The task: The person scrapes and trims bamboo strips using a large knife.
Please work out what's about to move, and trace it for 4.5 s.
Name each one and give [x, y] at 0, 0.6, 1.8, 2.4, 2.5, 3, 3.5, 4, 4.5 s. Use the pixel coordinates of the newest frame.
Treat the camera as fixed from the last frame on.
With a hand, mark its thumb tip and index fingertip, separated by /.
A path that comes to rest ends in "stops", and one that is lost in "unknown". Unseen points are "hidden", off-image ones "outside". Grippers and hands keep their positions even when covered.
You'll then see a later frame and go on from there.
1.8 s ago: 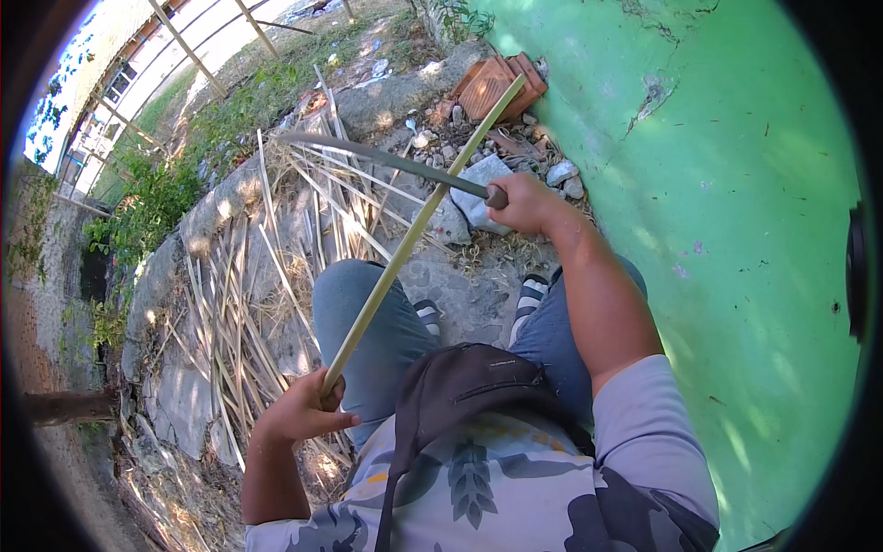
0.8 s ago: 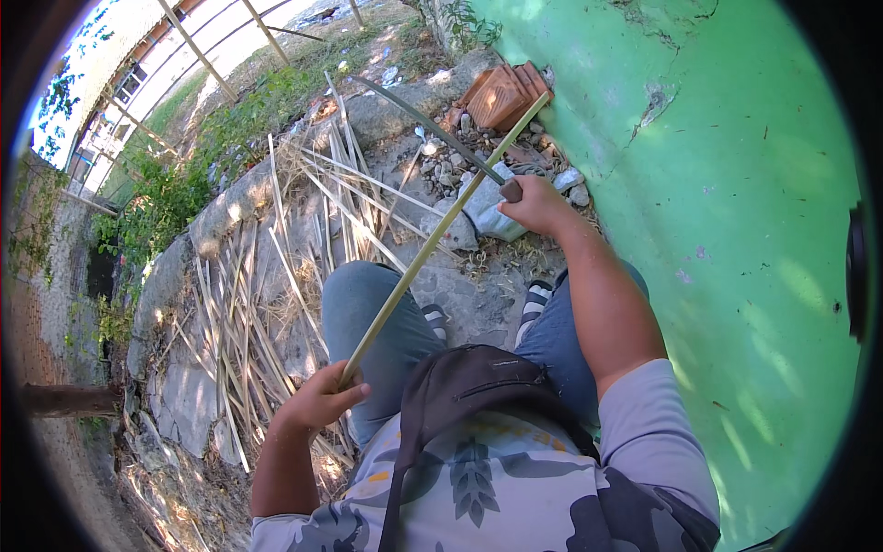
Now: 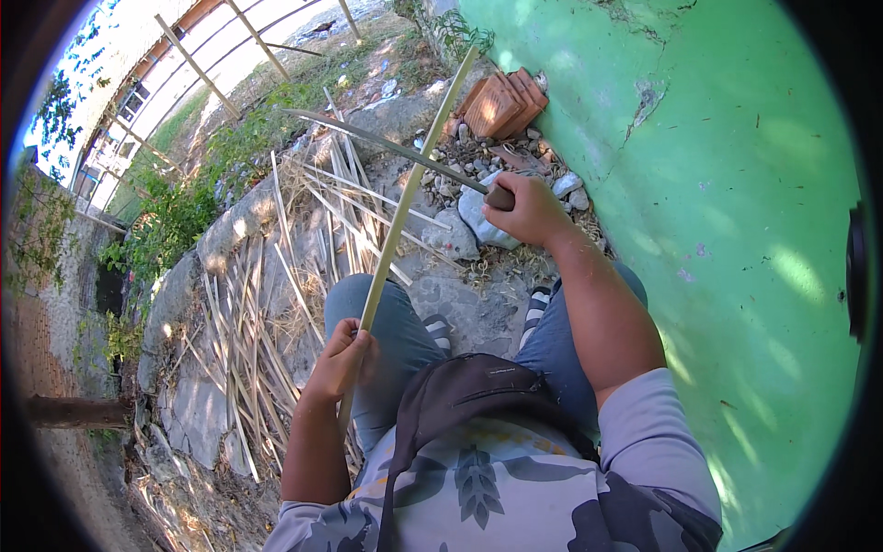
large machete knife: [407, 153] [371, 253] [376, 276] [397, 233] [392, 236] [398, 198] [412, 180] [391, 233] [401, 211]
long bamboo strip: [397, 225] [405, 227] [423, 222] [420, 229] [419, 225] [431, 213] [437, 216] [431, 222] [437, 227]
left hand: [366, 330]/[371, 332] [386, 317]/[389, 328] [418, 332]/[398, 335] stops
right hand: [486, 211]/[498, 200] [453, 257]/[456, 238] [463, 271]/[460, 263] [480, 249]/[480, 243] [475, 253]/[476, 246] [478, 237]/[482, 227] [481, 227]/[485, 222] [473, 253]/[471, 247] [483, 238]/[480, 232]

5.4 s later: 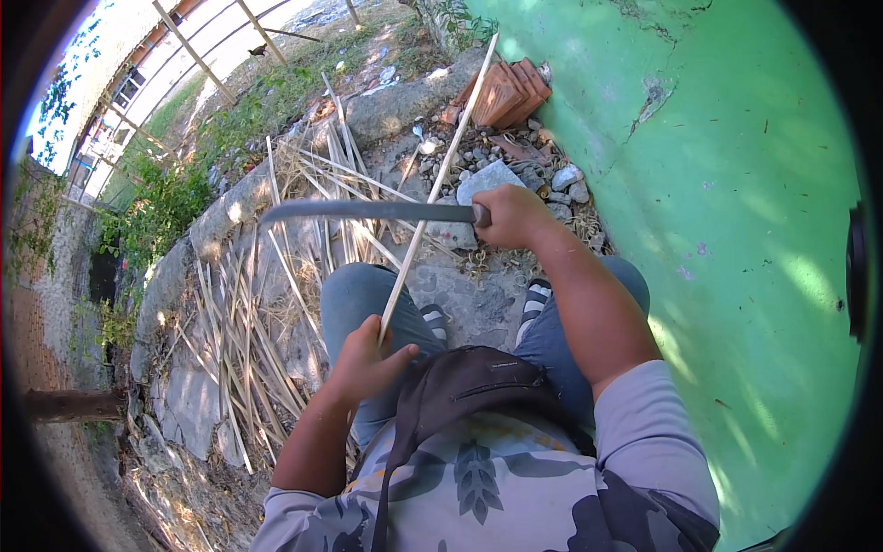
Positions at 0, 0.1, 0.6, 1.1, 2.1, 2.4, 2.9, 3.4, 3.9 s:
large machete knife: [389, 210] [406, 159] [395, 215] [385, 266] [383, 290] [392, 238] [383, 219] [392, 223] [399, 205]
long bamboo strip: [426, 214] [419, 210] [426, 199] [435, 210] [442, 209] [437, 202] [428, 189] [410, 184] [417, 196]
left hand: [411, 345]/[382, 345] [413, 343]/[385, 342] [434, 317]/[404, 316] [426, 312]/[410, 314] [429, 310]/[408, 314] [434, 308]/[407, 317] [417, 295]/[395, 307] [403, 284]/[391, 300] [408, 287]/[393, 303]
right hand: [477, 223]/[480, 214] [485, 208]/[486, 199] [477, 246]/[474, 237] [473, 265]/[468, 256] [468, 265]/[467, 255] [480, 244]/[482, 234] [464, 245]/[476, 233] [476, 237]/[487, 222] [484, 226]/[491, 218]

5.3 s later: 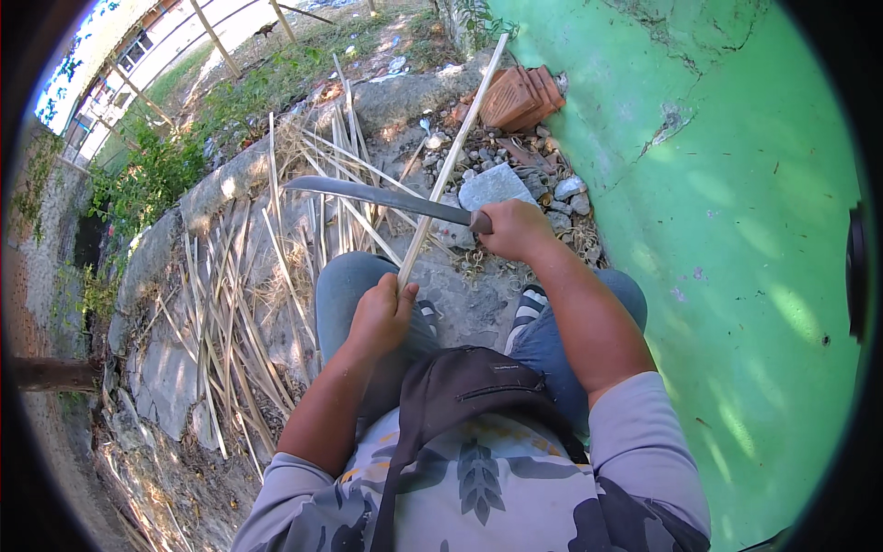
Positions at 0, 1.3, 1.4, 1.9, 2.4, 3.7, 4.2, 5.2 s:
large machete knife: [400, 200] [437, 160] [405, 194] [390, 198] [365, 260] [543, 62] [453, 84] [409, 138]
long bamboo strip: [437, 190] [455, 192] [451, 187] [439, 186] [423, 215] [424, 226] [439, 204] [445, 249]
left hand: [414, 285]/[396, 298] [417, 292]/[395, 303] [416, 294]/[395, 305] [391, 316]/[369, 325] [355, 361]/[338, 362] [348, 393]/[332, 395] [381, 341]/[371, 346] [343, 394]/[316, 373]
right hand: [481, 237]/[483, 229] [503, 213]/[504, 207] [492, 226]/[494, 218] [486, 225]/[492, 213] [473, 237]/[478, 228] [543, 172]/[549, 174] [487, 205]/[502, 211] [449, 247]/[452, 247]

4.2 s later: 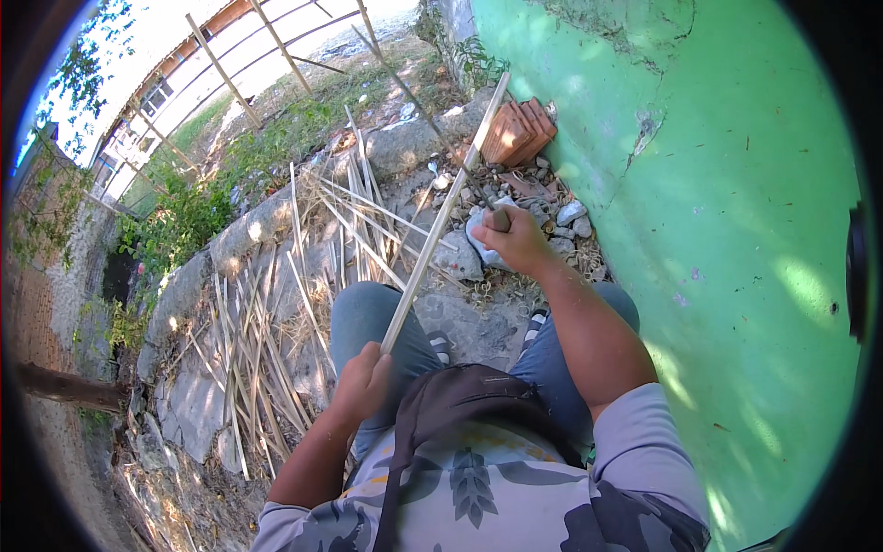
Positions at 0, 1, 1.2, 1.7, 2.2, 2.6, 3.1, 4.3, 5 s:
large machete knife: [435, 128] [401, 179] [401, 171] [406, 147] [414, 136] [375, 212] [368, 255] [351, 253] [360, 250]
long bamboo strip: [435, 235] [439, 273] [439, 275] [440, 262] [440, 258] [346, 220] [422, 205] [408, 206] [411, 203]
left hand: [386, 356]/[379, 362] [354, 407]/[330, 388] [353, 453]/[329, 430] [360, 466]/[354, 451] [357, 462]/[344, 462] [366, 391]/[344, 390] [424, 363]/[405, 344] [414, 360]/[397, 335] [420, 360]/[400, 337]
right hand: [475, 231]/[489, 236] [442, 271]/[446, 271] [445, 267]/[449, 268] [446, 253]/[447, 253] [458, 245]/[461, 242] [457, 258]/[467, 248] [456, 278]/[458, 268] [449, 269]/[453, 260] [454, 268]/[459, 256]

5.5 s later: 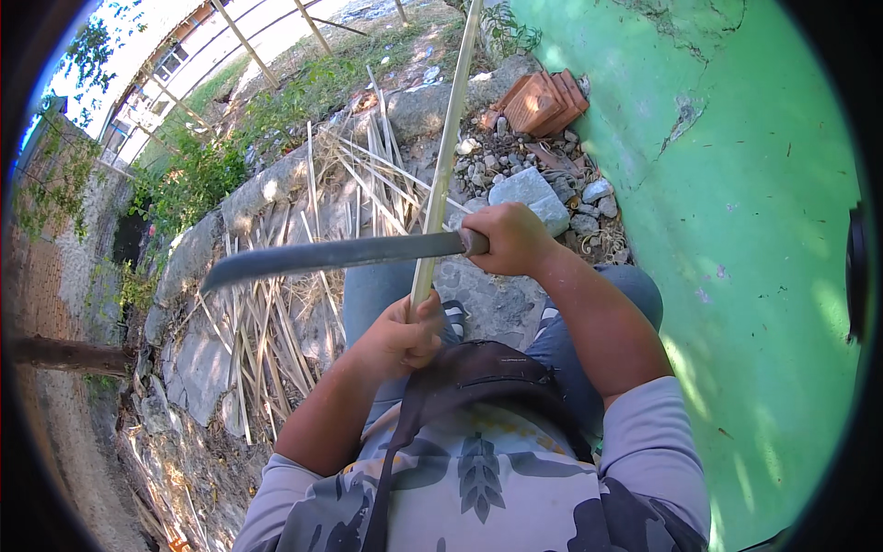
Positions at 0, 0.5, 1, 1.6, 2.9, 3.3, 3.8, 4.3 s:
large machete knife: [359, 251] [372, 282] [373, 279] [434, 127] [394, 260] [390, 265] [400, 245] [404, 242]
long bamboo strip: [443, 172] [440, 167] [453, 166] [465, 162] [463, 161] [466, 165] [480, 162] [472, 170]
left hand: [437, 340]/[419, 312] [427, 348]/[413, 319] [423, 360]/[410, 328] [417, 299]/[426, 341] [439, 303]/[424, 297] stops
right hand: [472, 249]/[479, 236] [476, 247]/[481, 235] [482, 244]/[483, 228] [503, 202]/[511, 194] [485, 249]/[486, 240] [476, 267]/[477, 254] [486, 259]/[484, 251] [485, 258]/[484, 250]

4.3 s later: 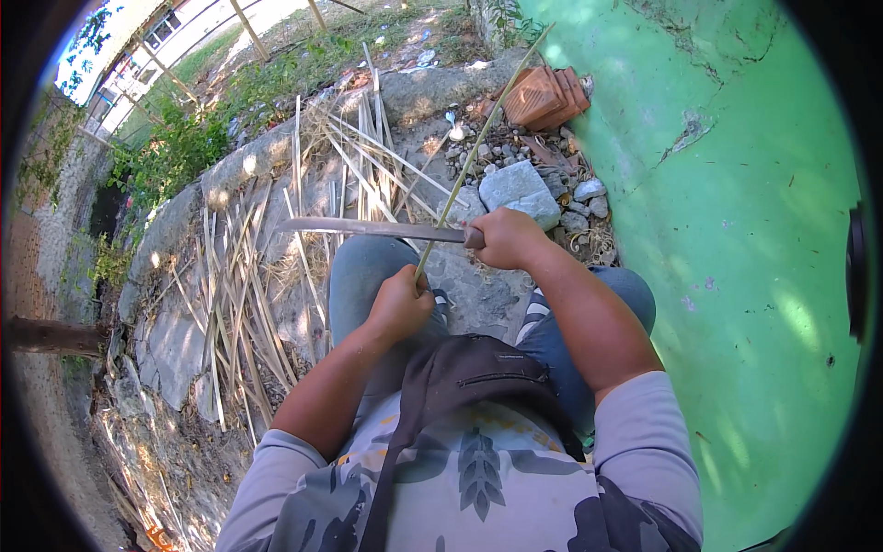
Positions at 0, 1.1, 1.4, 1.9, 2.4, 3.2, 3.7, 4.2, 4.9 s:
large machete knife: [393, 229] [409, 205] [407, 169] [515, 83] [415, 153] [388, 144] [551, 13] [757, 122] [631, 70]
long bamboo strip: [470, 159] [492, 158] [453, 153] [431, 131] [414, 198] [384, 182] [522, 25] [711, 174] [146, 224]
left hand: [426, 294]/[418, 290] [437, 293]/[429, 287] [428, 290]/[415, 284] [327, 280]/[322, 274] [242, 232]/[239, 223] [217, 177]/[205, 91] [480, 258]/[471, 193] [506, 204]/[504, 173] [148, 333]/[120, 338]
right hand: [478, 251]/[476, 242] [494, 229]/[494, 224] [497, 212]/[502, 202] [545, 174]/[551, 168] [493, 209]/[504, 197] [476, 215]/[481, 190] [558, 171]/[564, 159] [653, 190]/[634, 169] [595, 156]/[575, 151]

